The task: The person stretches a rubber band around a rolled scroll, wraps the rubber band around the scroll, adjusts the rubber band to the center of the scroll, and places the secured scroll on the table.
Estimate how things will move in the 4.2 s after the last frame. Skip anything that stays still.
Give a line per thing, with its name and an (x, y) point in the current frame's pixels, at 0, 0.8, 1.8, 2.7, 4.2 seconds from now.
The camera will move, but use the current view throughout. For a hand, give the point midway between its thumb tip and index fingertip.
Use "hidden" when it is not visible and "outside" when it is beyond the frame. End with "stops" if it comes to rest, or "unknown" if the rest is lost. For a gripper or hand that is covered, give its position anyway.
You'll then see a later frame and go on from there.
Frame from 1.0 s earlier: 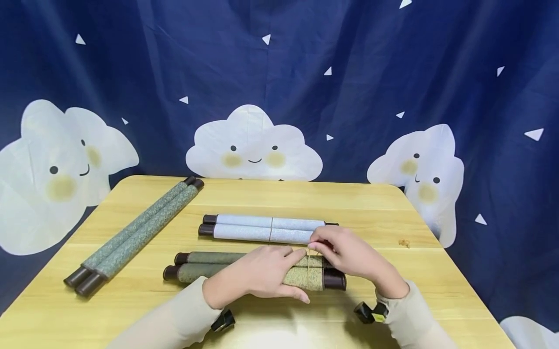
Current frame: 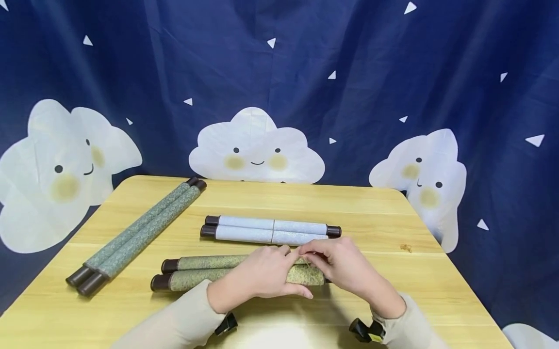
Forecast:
yellow-green patterned scroll: (249, 273) (256, 278) (250, 266) (251, 264) (239, 254)
thin rubber band: (308, 266) (315, 275) (311, 257) (310, 259) hidden
left hand: (309, 272) (310, 286) (303, 263) (303, 263) (287, 229)
right hand: (301, 257) (313, 271) (308, 246) (304, 246) (293, 242)

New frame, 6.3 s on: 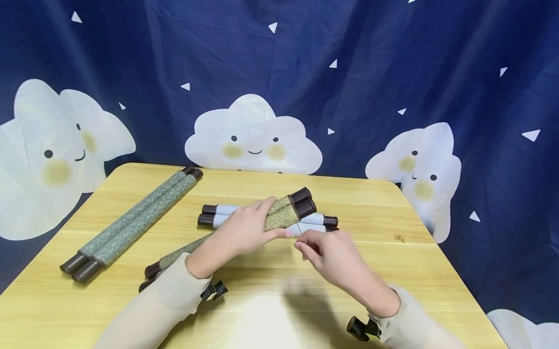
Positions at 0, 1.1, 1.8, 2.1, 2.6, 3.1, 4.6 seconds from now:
thin rubber band: (294, 216) (293, 217) (298, 220) (299, 220) (301, 226) (300, 229) (298, 236)
left hand: (282, 214) (282, 220) (285, 223) (285, 224) (286, 230) (284, 233) (282, 238)
right hand: (295, 250) (288, 268) (301, 222) (300, 225) (302, 227) (300, 231) (302, 238)

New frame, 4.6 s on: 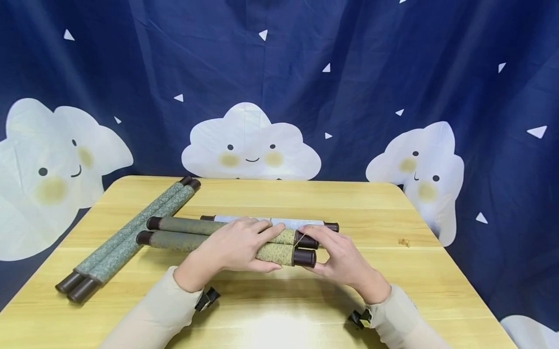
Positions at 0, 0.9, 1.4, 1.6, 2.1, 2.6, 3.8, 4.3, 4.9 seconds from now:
yellow-green patterned scroll: (227, 242) (232, 245) (229, 244) (232, 247) (234, 246) (232, 244) (240, 257) stops
thin rubber band: (295, 245) (299, 254) (302, 260) (303, 269) (306, 271) (303, 262) (298, 242) stops
left hand: (280, 248) (284, 254) (288, 262) (290, 264) (291, 268) (287, 261) (294, 247) (300, 245) (299, 246)
right hand: (299, 247) (311, 245) (295, 256) (296, 252) (299, 254) (315, 233) (307, 227) stops

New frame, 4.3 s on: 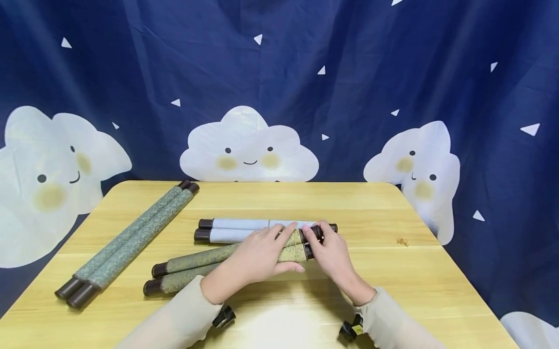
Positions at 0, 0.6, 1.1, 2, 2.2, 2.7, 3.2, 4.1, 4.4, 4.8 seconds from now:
yellow-green patterned scroll: (239, 259) (239, 258) (238, 258) (239, 258) (243, 255) (244, 256) (249, 251) stops
left hand: (298, 246) (297, 247) (296, 248) (296, 248) (290, 246) (297, 247) (291, 245) stops
right hand: (305, 230) (305, 230) (303, 231) (303, 230) (307, 228) (308, 230) (313, 228) stops

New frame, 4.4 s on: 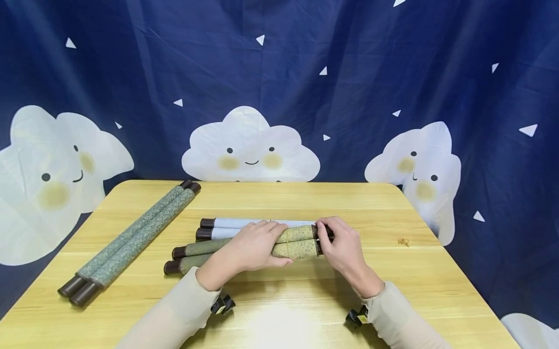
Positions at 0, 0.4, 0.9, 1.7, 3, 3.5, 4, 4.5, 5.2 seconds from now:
yellow-green patterned scroll: (253, 248) (253, 248) (256, 248) (256, 247) (263, 243) (264, 242) (265, 241) (268, 241) (270, 241)
thin rubber band: (287, 241) (287, 242) (285, 242) (282, 242) (280, 240) (277, 238) stops
left hand: (288, 245) (291, 242) (285, 244) (287, 243) (287, 239) (279, 241) (286, 239) (274, 241) (277, 240)
right hand: (316, 225) (316, 226) (318, 224) (319, 223) (325, 219) (327, 218) (328, 217) (332, 215) (333, 214)

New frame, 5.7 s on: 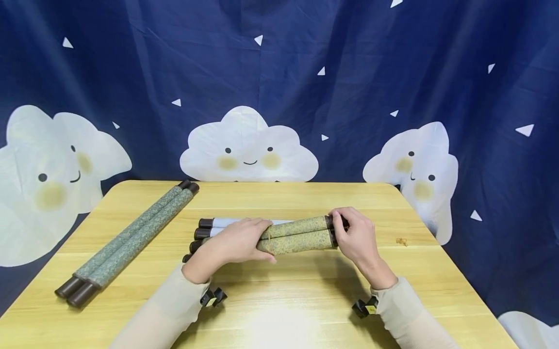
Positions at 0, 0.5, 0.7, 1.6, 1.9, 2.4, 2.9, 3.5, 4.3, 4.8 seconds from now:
yellow-green patterned scroll: (268, 240) (269, 240) (268, 240) (269, 240) (270, 241) (271, 238) (269, 242) (267, 252) stops
thin rubber band: (269, 238) (269, 238) (268, 238) (267, 239) (268, 239) (270, 237) (269, 242) (269, 253) stops
left hand: (274, 240) (272, 241) (269, 242) (269, 242) (264, 246) (266, 243) (265, 244) (263, 254) (258, 258) (263, 256)
right hand: (332, 214) (333, 214) (333, 214) (334, 213) (336, 213) (331, 217) (326, 244) (322, 255) (316, 262) (319, 254)

